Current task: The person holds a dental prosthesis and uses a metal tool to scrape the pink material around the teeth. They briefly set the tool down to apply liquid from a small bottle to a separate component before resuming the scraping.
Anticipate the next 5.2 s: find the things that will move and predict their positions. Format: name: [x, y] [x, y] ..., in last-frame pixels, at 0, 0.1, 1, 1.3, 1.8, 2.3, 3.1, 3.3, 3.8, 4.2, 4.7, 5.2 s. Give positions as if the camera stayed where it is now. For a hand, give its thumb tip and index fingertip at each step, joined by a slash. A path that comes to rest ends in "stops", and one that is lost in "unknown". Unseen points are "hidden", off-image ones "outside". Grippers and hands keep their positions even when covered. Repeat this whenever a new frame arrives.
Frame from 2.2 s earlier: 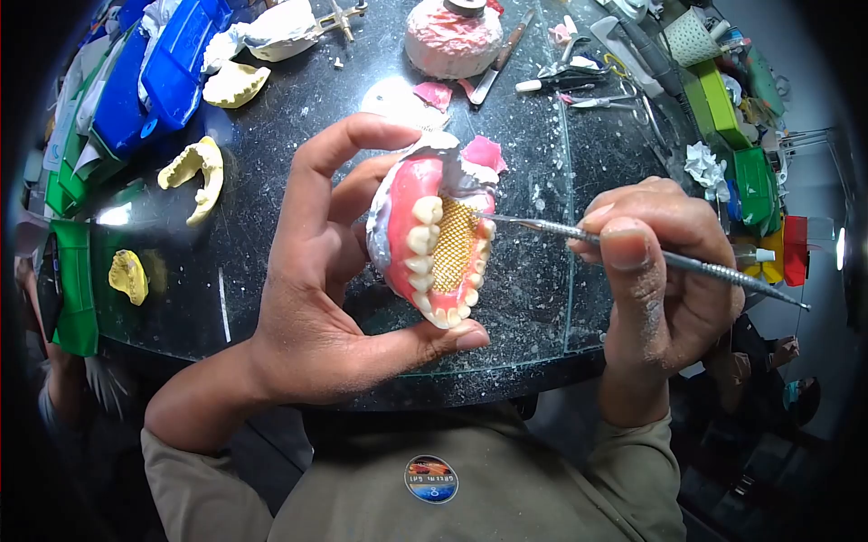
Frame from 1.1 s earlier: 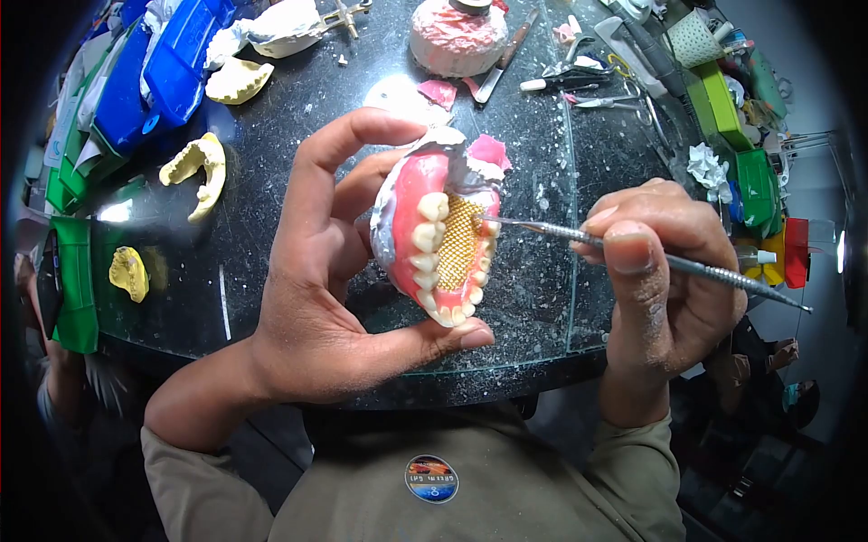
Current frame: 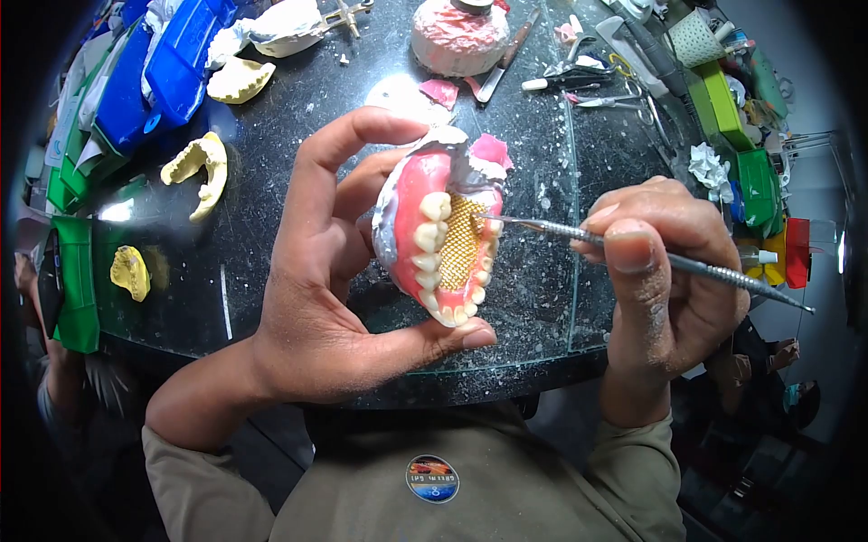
pink denture with gold mesh on a cast: [439, 230] [433, 221] [374, 140] [348, 123] [336, 110] [343, 117] [348, 122] [349, 123] stops
metal wax carving tool: [648, 252] [649, 252] [707, 218] [686, 280] [685, 294] stops
right hand: [616, 251]/[616, 220] [618, 252]/[617, 218] [698, 208]/[685, 197] [654, 301]/[663, 251] [680, 338]/[673, 274] [688, 332]/[681, 274] unknown

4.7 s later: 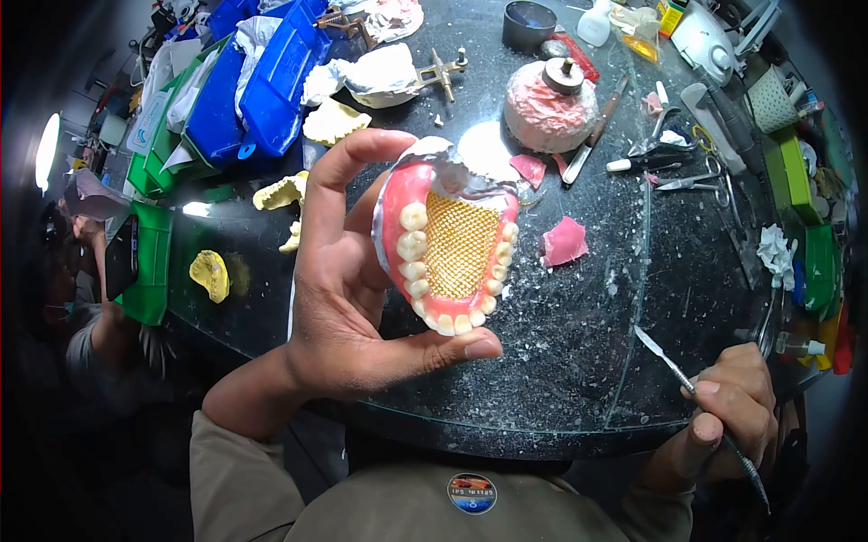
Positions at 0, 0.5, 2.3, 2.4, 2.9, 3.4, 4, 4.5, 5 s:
left hand: [509, 365]/[378, 128] [502, 376]/[402, 133] [514, 366]/[429, 151] [513, 366]/[424, 147] [504, 378]/[393, 129] [506, 374]/[386, 131] [507, 367]/[378, 130] [501, 360]/[375, 131] [487, 336]/[376, 126]

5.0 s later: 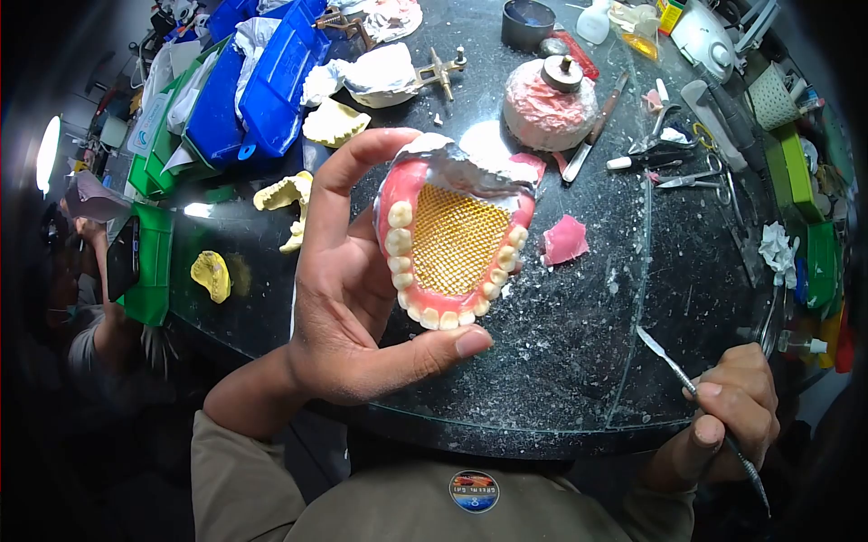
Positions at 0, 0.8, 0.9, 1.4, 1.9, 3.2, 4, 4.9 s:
pink denture with gold mesh on a cast: [456, 230] [455, 230] [455, 230] [454, 231] [453, 232] [451, 226] [455, 238] [417, 278]

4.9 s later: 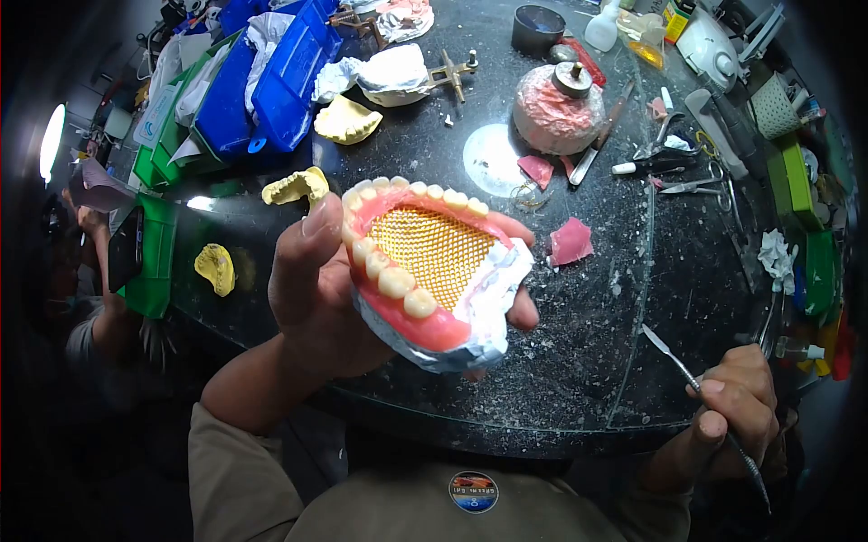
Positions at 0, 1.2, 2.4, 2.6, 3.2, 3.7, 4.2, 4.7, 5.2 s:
pink denture with gold mesh on a cast: [434, 271] [434, 272] [434, 260] [483, 321] [484, 314] [497, 322] [517, 324] [506, 331] hidden
metal wax carving tool: [712, 406] [710, 406] [797, 379] [735, 407] [725, 419] [726, 418] [735, 414] [681, 452] [672, 437]
left hand: [261, 159]/[507, 230] [253, 188]/[473, 225] [324, 180]/[471, 198] [404, 257]/[508, 257] [439, 251]/[522, 265] [472, 283]/[529, 266] [455, 271]/[551, 298] [419, 261]/[535, 270] unknown
right hand: [709, 435]/[719, 385] [700, 435]/[716, 383] [790, 359]/[794, 338] [742, 395]/[741, 386] [729, 411]/[727, 404] [730, 409]/[727, 401] [748, 414]/[740, 402] [656, 483]/[670, 406] [650, 454]/[660, 394]

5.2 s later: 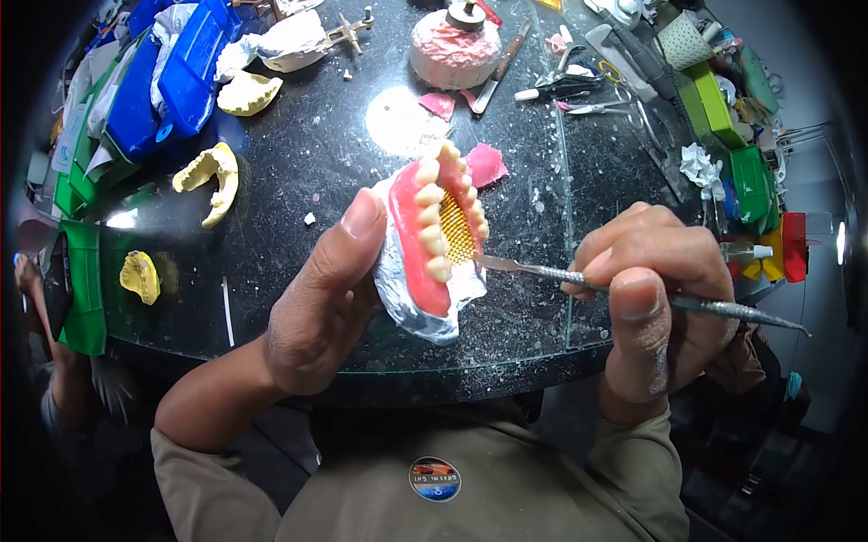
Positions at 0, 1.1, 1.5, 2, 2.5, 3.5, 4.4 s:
pink denture with gold mesh on a cast: hidden [429, 242] [427, 239] [423, 235] [425, 231] [427, 241] [415, 229]
metal wax carving tool: [647, 293] [648, 285] [654, 277] [692, 241] [633, 29] [705, 291] [681, 297]
small white squeeze bottle: outside outside outside outside outside [704, 269] [679, 281]
right hand: [631, 306]/[614, 261] [630, 309]/[612, 252] [668, 295]/[633, 246] [731, 272]/[697, 214] [602, 24]/[603, 8] [699, 284]/[708, 257] [687, 301]/[682, 272]

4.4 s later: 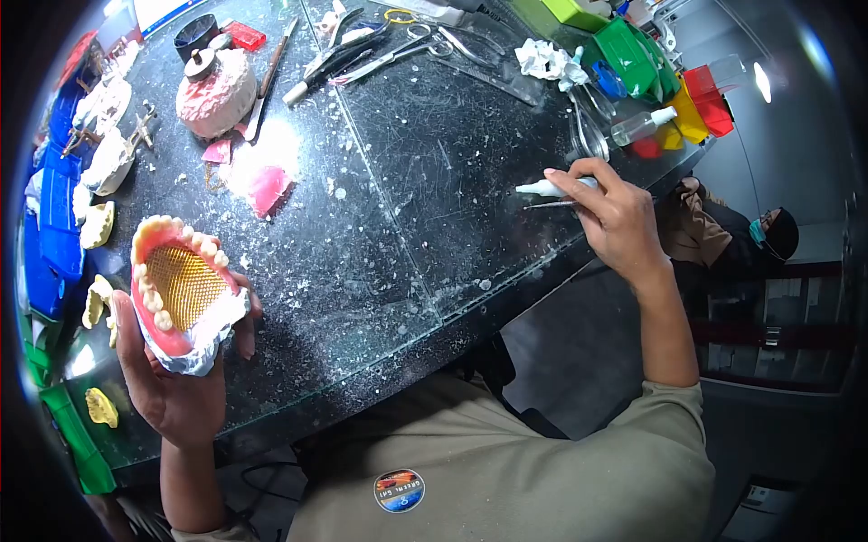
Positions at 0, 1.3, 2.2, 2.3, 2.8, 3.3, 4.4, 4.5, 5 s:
pink denture with gold mesh on a cast: [186, 293] [191, 300] [159, 289] [162, 290] [200, 349] [171, 316] [186, 309] [180, 305] [188, 309]
metal wax carving tool: [570, 203] [550, 91] [640, 262] [644, 275] [658, 324] hidden [667, 240] [630, 219] [598, 215]
small white squeeze bottle: [559, 187] [524, 89] outside outside outside outside hidden hidden hidden
left hand: [116, 293]/[189, 237] [112, 303]/[195, 246] [91, 303]/[164, 248] [90, 309]/[163, 250] [109, 345]/[191, 273] [134, 373]/[144, 288] [129, 325]/[163, 252] [129, 331]/[149, 254] [109, 306]/[183, 243]
right hand: [581, 205]/[555, 177] [528, 98]/[537, 76] outside outside [647, 309]/[637, 297] [464, 288]/[463, 280] [671, 234]/[653, 214] [631, 214]/[613, 199] [579, 201]/[577, 194]

